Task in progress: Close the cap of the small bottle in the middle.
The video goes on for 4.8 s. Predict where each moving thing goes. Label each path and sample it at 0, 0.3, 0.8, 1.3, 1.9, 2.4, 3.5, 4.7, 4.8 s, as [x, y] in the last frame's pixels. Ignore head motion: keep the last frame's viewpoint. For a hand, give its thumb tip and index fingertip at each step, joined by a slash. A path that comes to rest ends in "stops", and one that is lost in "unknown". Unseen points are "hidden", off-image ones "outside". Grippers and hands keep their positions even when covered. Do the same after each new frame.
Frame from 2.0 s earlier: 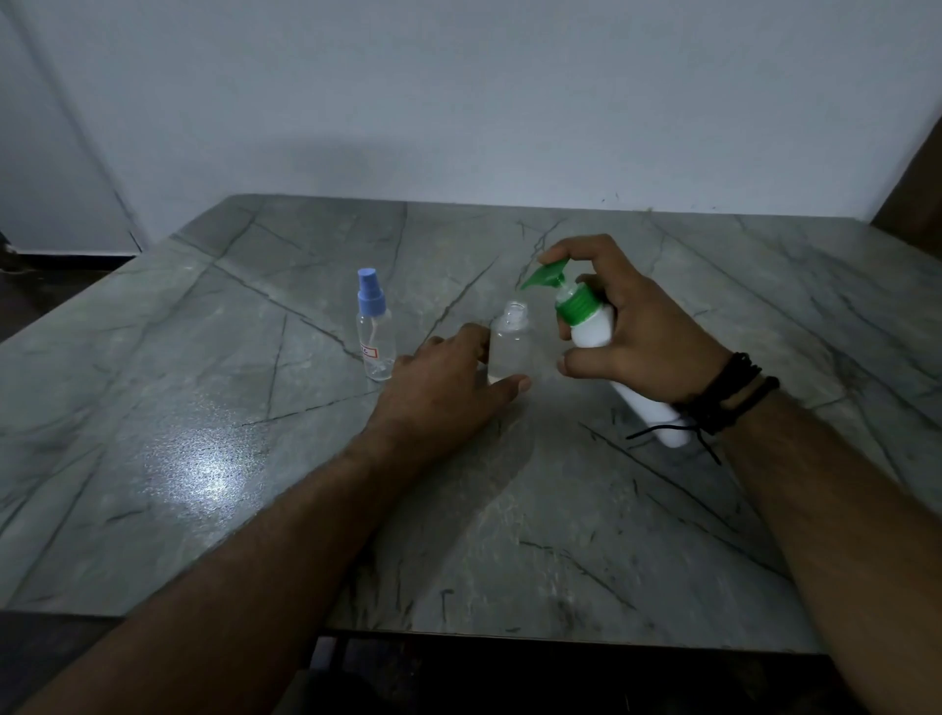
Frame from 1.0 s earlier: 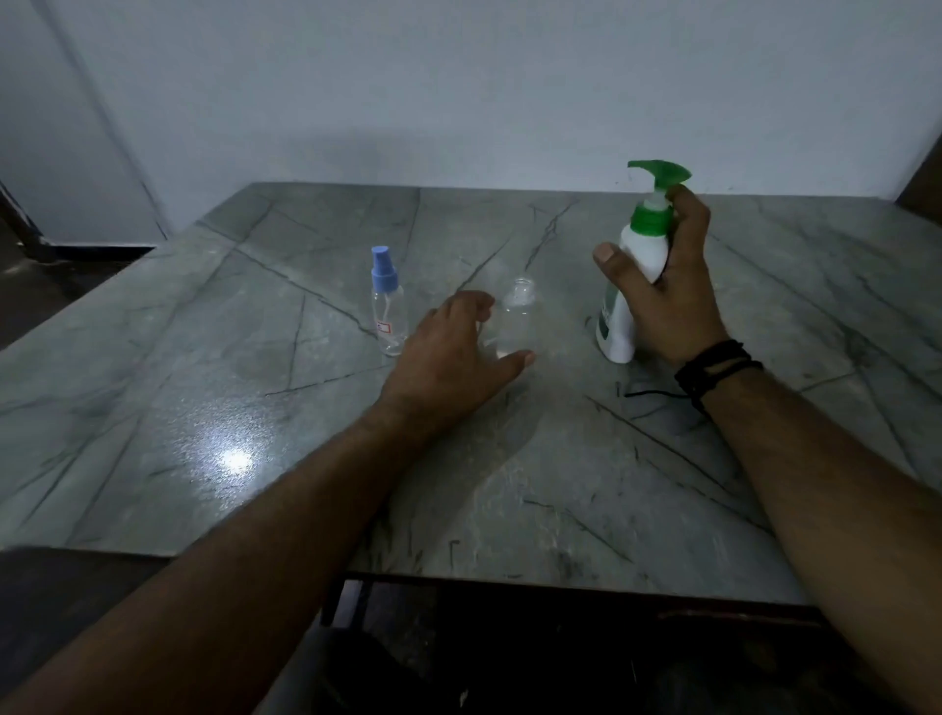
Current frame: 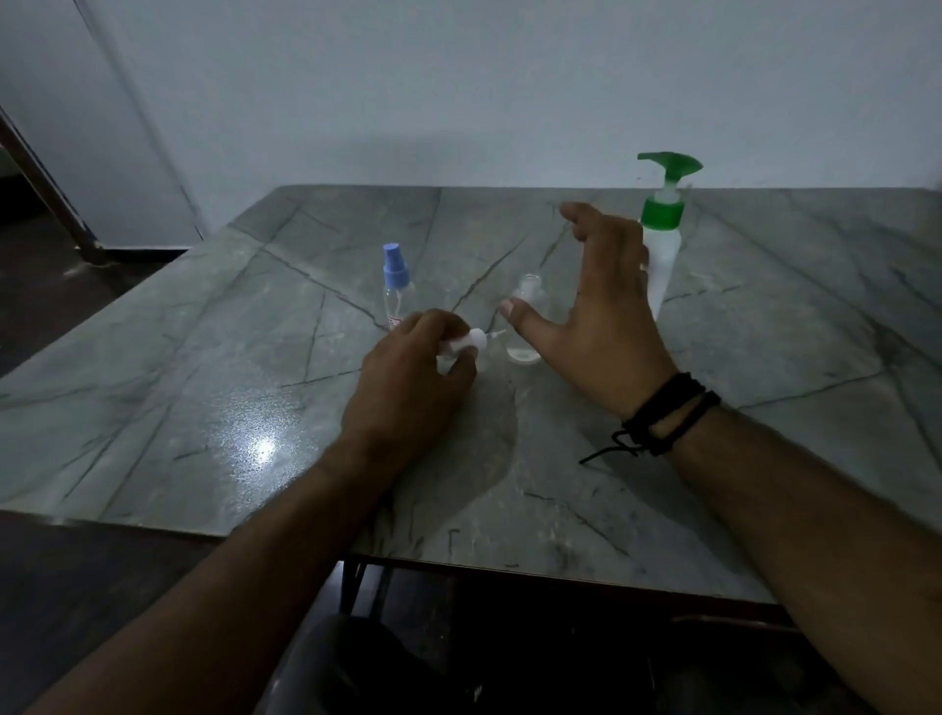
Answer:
small plain clear bottle: [525, 320] [525, 320] [527, 315] [527, 316] [527, 316] [527, 319] [528, 321] [528, 309] [530, 300]
white spray cap with tube: [465, 343] [432, 303] [479, 147] [502, 151] [534, 247] [539, 259] [533, 259] [530, 255] [532, 247]
left hand: [475, 354]/[467, 332] [454, 319]/[438, 288] [499, 162]/[466, 116] [520, 164]/[489, 120] [554, 261]/[540, 231] [544, 296]/[557, 266] [551, 298]/[536, 264] [543, 320]/[519, 285] [544, 310]/[517, 276]
right hand: [506, 306]/[563, 219] [500, 318]/[555, 237] [498, 326]/[540, 254] [499, 329]/[539, 259] [498, 326]/[550, 250] [497, 327]/[560, 245] [493, 328]/[566, 244] [512, 343]/[553, 243] [511, 336]/[562, 242]

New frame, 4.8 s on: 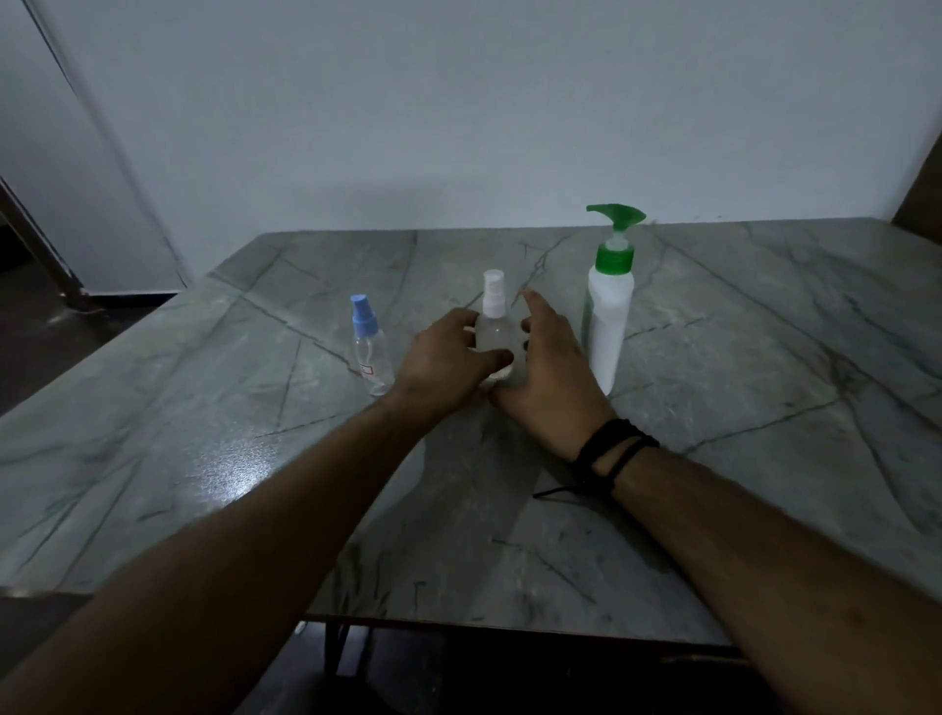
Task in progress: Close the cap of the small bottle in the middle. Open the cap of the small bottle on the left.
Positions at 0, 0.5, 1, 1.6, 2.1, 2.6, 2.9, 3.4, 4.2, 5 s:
small plain clear bottle: [496, 343] [503, 289] [498, 276] stops
white spray cap with tube: [495, 293] [502, 248] [497, 236] stops
small clear bottle with red label: [374, 361] [374, 361] [374, 361] [374, 361] [374, 361] [469, 357] [486, 364] [491, 366] [492, 365] [488, 372]
blue spray cap with tube: [364, 315] [364, 315] [364, 315] [364, 315] [364, 315] [458, 314] [482, 323] [487, 326] [395, 335] [437, 383]
left hand: [511, 352]/[484, 320] [507, 301]/[482, 284] [517, 298]/[461, 259] [510, 353]/[483, 302] [383, 285]/[343, 235] [469, 331]/[468, 301] [491, 342]/[499, 304] [489, 313]/[460, 341] [423, 333]/[402, 311] [477, 389]/[470, 338]
right hand: [479, 379]/[525, 287] [500, 361]/[510, 315] [499, 362]/[511, 314] [509, 351]/[515, 333] [494, 361]/[502, 347] [460, 372]/[477, 326] [463, 375]/[481, 349] [457, 374]/[482, 362] [455, 384]/[479, 351] [492, 328]/[506, 291]

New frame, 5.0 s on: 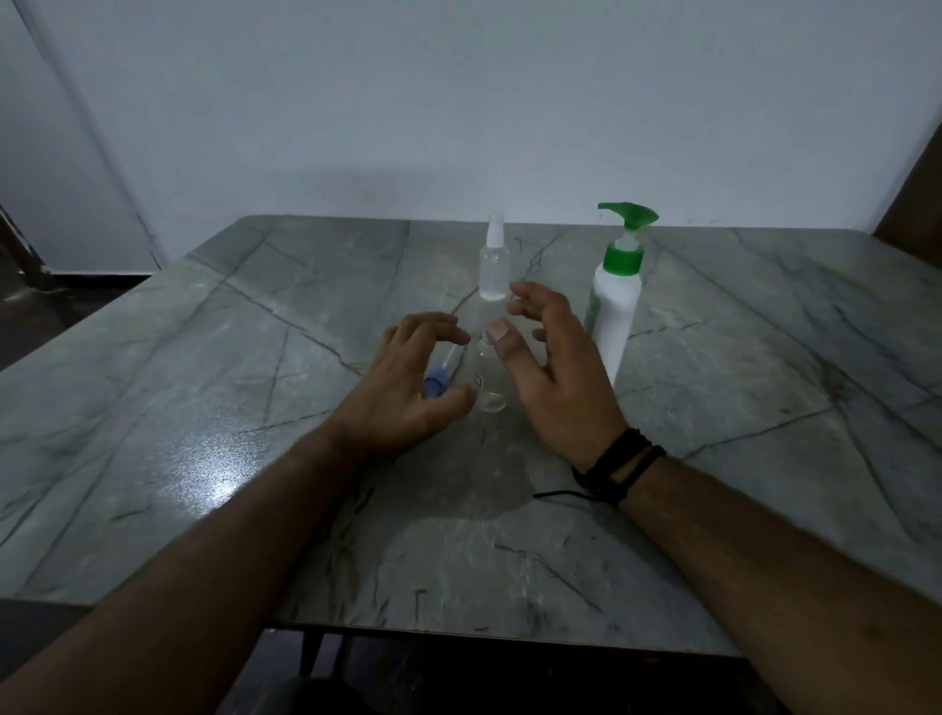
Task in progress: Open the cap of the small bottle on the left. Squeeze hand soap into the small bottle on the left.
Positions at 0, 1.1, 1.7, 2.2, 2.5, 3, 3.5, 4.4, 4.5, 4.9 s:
white soap bottle with green pump: [614, 308] [609, 309] [587, 356] [568, 372] [555, 384] [566, 373] stops
small clear bottle with red label: [492, 373] [492, 373] [482, 361] [479, 364] [466, 365] [468, 358] [479, 362] stops
left hand: [479, 388]/[470, 335] [497, 393]/[480, 372] [492, 380]/[475, 350] [492, 382]/[474, 353] [483, 380]/[467, 353] [485, 374]/[466, 339] [494, 374]/[473, 347] [494, 377]/[474, 354] stops
right hand: [497, 325]/[510, 287] [553, 318]/[652, 201] [550, 358]/[515, 261] [523, 385]/[484, 277] [507, 395]/[456, 289] [514, 381]/[479, 269] [524, 377]/[493, 288] stops

